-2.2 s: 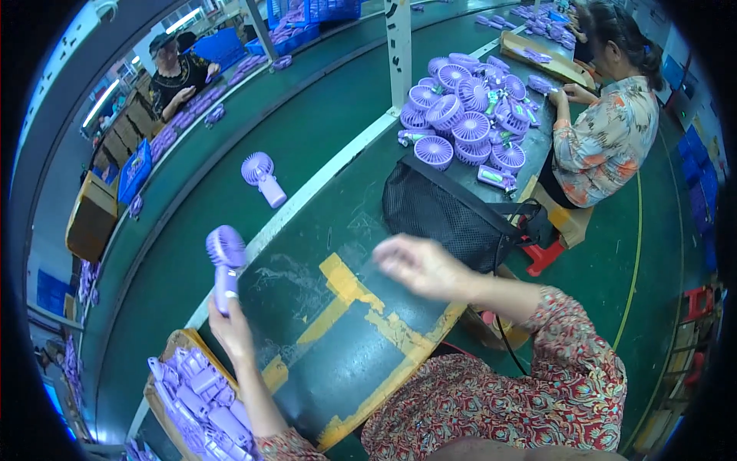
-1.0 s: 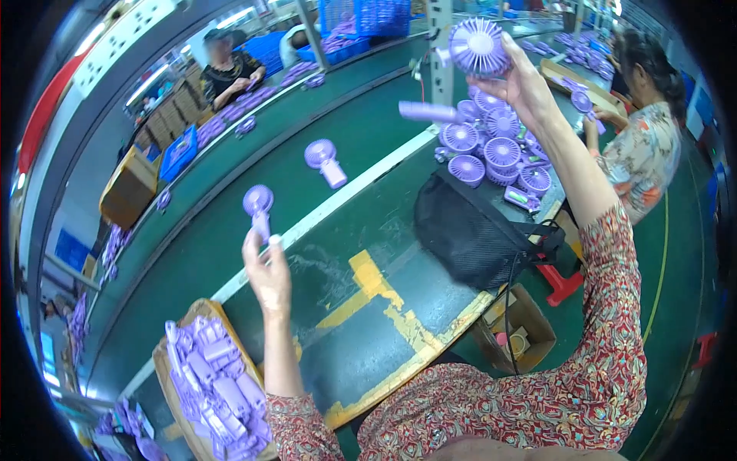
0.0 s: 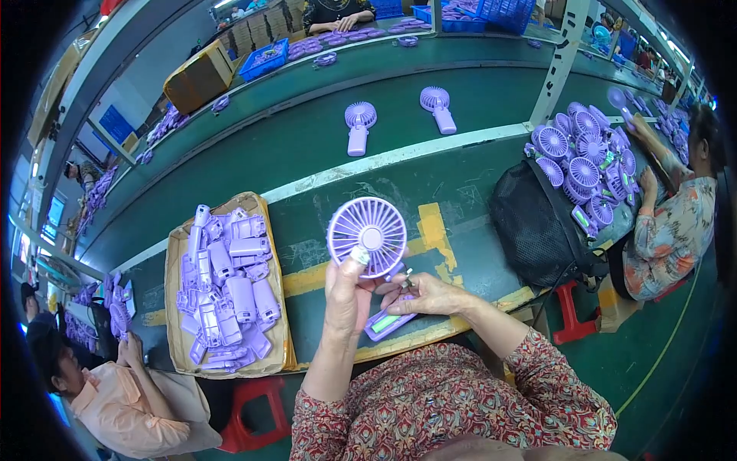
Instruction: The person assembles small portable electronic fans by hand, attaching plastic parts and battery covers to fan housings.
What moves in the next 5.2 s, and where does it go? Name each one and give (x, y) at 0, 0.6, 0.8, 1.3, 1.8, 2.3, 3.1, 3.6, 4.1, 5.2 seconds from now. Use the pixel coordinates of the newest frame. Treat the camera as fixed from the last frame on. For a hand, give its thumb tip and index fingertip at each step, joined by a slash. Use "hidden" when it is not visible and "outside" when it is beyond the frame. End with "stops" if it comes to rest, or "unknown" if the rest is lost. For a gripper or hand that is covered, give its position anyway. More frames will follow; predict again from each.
purple handheld fan: (370, 248) (383, 265) (381, 261) (385, 272) (390, 257) (398, 266) (401, 268) (399, 268) (399, 267) (393, 267)
left hand: (359, 252)/(375, 231) (354, 267)/(375, 253) (358, 263)/(370, 249) (362, 271)/(380, 264) (412, 292)/(398, 276) (409, 297)/(407, 292) (394, 294)/(395, 291) (396, 289)/(395, 290) (395, 291)/(395, 287) (400, 305)/(406, 285)
right hand: (390, 312)/(380, 294) (417, 273)/(405, 290) (400, 298)/(395, 300) (398, 300)/(391, 302) (405, 287)/(406, 292) (407, 278)/(400, 291) (418, 270)/(403, 284) (416, 275)/(403, 284) (416, 276)/(403, 283) (407, 297)/(399, 286)

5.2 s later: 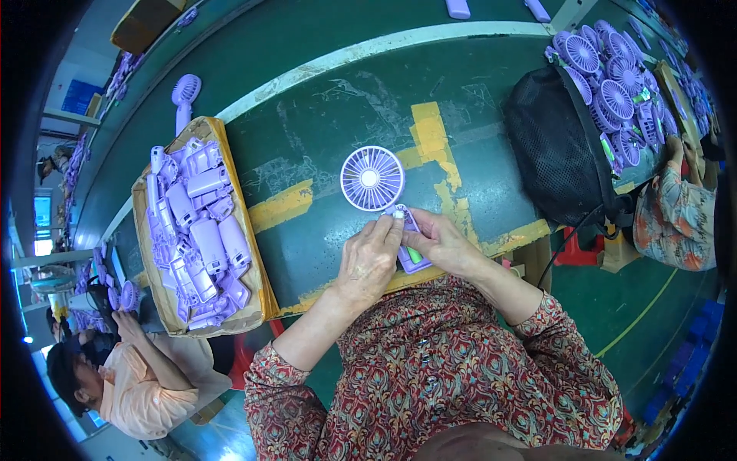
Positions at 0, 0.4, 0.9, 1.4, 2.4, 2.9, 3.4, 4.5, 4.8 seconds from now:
purple handheld fan: (380, 196) (381, 220) (352, 233) (369, 250) (376, 213) (380, 207) (386, 201) (379, 216) (386, 225)
purple plastic battery cover: hidden hidden hidden (193, 273) (288, 232) (338, 238) (390, 251) (387, 261) (381, 274)
left hand: (391, 246)/(397, 220) (383, 235)/(385, 213) (386, 273)/(385, 257) (227, 261)/(207, 264) (282, 233)/(283, 227) (341, 263)/(317, 238) (393, 275)/(361, 241) (404, 283)/(373, 250) (404, 272)/(393, 263)
right hand: (399, 235)/(388, 219) (407, 216)/(392, 222) (393, 222)/(378, 227) (415, 230)/(400, 233) (398, 219)/(384, 221) (398, 220)/(382, 218) (403, 237)/(383, 216) (389, 244)/(380, 226) (405, 246)/(389, 221)

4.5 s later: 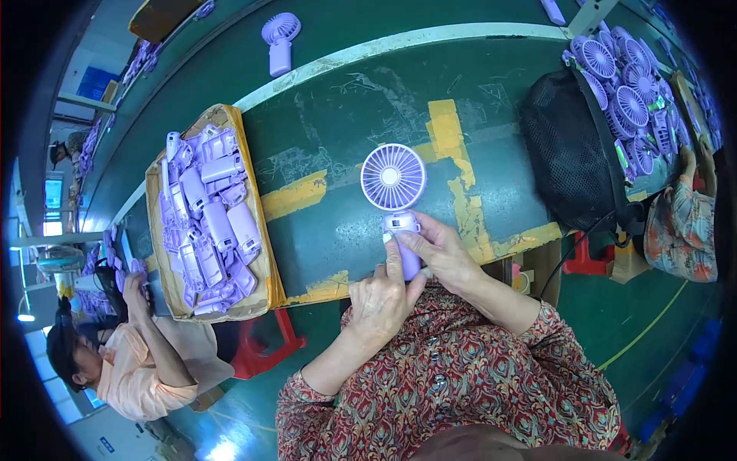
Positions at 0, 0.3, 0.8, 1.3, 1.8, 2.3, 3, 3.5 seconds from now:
purple handheld fan: (396, 199) (398, 211) (421, 205) outside outside stops
purple handheld fan: hidden hidden hidden hidden hidden (629, 75) (634, 5) (356, 169)
purple plastic battery cover: (402, 244) (395, 257) (411, 251) (439, 70) outside stops
left hand: (413, 275)/(385, 240) (415, 263)/(403, 255) (425, 265)/(409, 246) (413, 186)/(409, 177) (411, 185)/(412, 179) (410, 183)/(409, 179) (406, 188)/(398, 174) (398, 193)/(335, 143)
right hand: (402, 234)/(393, 217) (418, 236)/(402, 212) (425, 235)/(413, 208) (425, 75)/(436, 69) (445, 15)/outside (614, 73)/(647, 71) unknown

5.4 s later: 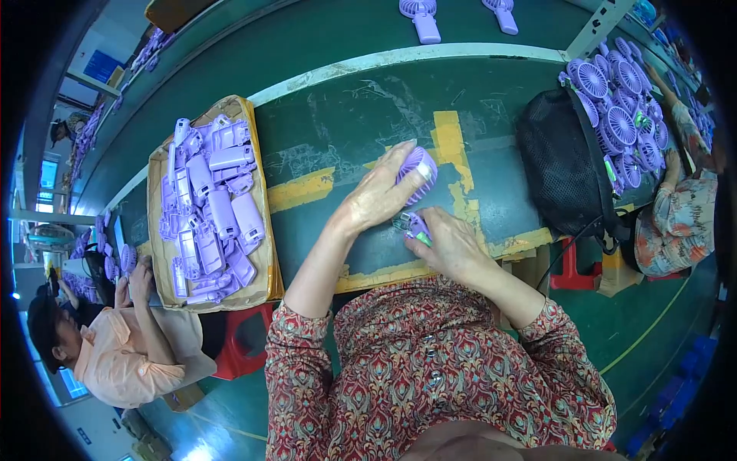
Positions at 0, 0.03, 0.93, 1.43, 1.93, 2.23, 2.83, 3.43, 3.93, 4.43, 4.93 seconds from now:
purple handheld fan: (416, 188) (418, 188) (348, 198) (366, 210) (361, 209) (359, 211) (376, 217) (393, 196) stops
left hand: (420, 172)/(413, 144) (420, 172)/(413, 146) (335, 189)/(326, 169) (351, 198)/(341, 178) (340, 197)/(332, 184) (337, 200)/(332, 184) (364, 200)/(350, 185) (414, 242)/(411, 224) (386, 231)/(386, 221) (388, 229)/(387, 222) (392, 228)/(390, 220)
right hand: (412, 241)/(424, 213) (413, 241)/(424, 214) (416, 225)/(412, 232) (401, 246)/(393, 242) (435, 205)/(421, 205) (419, 238)/(398, 241) (395, 254)/(390, 251) (411, 219)/(401, 219) (415, 215)/(402, 219) (420, 196)/(400, 213) (419, 203)/(401, 211)

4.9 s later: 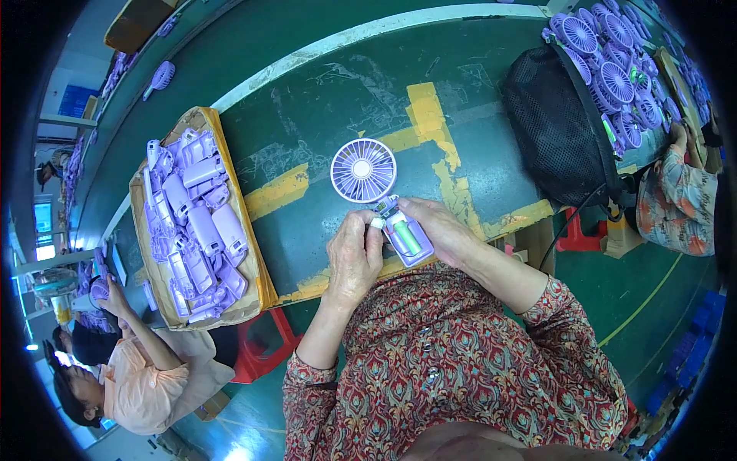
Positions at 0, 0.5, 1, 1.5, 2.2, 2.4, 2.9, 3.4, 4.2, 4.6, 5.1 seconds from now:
purple plastic battery cover: hidden hidden hidden hidden hidden hidden (233, 157) (333, 237) (377, 233) (382, 235) (386, 235)
left hand: (375, 228)/(372, 221) (378, 234)/(380, 213) (382, 245)/(387, 217) (388, 254)/(388, 223) (206, 188)/(205, 169) (197, 185)/(197, 166) (211, 182)/(206, 167) (340, 263)/(312, 234) (390, 261)/(353, 224) (396, 259)/(359, 226) (404, 262)/(366, 224)
right hand: (400, 199)/(383, 209) (400, 205)/(384, 212) (392, 231)/(378, 213) (405, 231)/(391, 225) (405, 218)/(390, 219) unknown

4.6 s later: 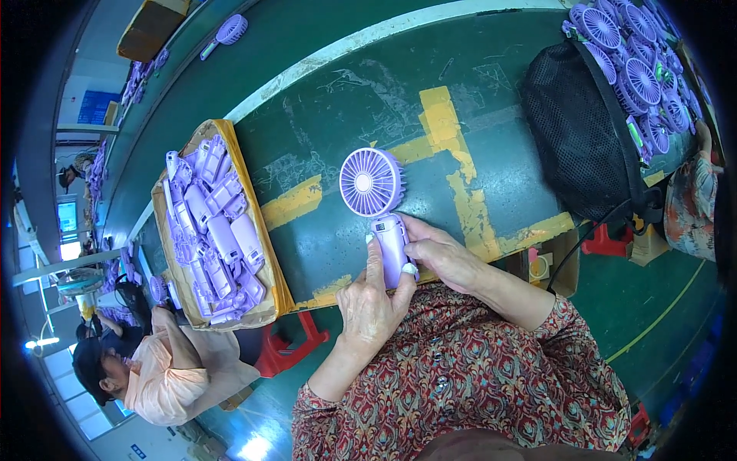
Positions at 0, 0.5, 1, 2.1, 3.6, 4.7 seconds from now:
purple handheld fan: (378, 203) (373, 211) (369, 233) (366, 150) outside outside
purple plastic battery cover: (391, 250) (387, 255) (371, 283) (362, 201) outside outside
left hand: (405, 274)/(369, 241) (414, 276)/(375, 240) (410, 273)/(409, 268) (404, 213)/(407, 212) (414, 215)/(411, 198) (417, 214)/(416, 205)
right hand: (406, 253)/(383, 221) (393, 247)/(390, 219) (410, 245)/(394, 223) (402, 181)/(388, 173) (384, 29)/(384, 4) (638, 80)/(639, 86)

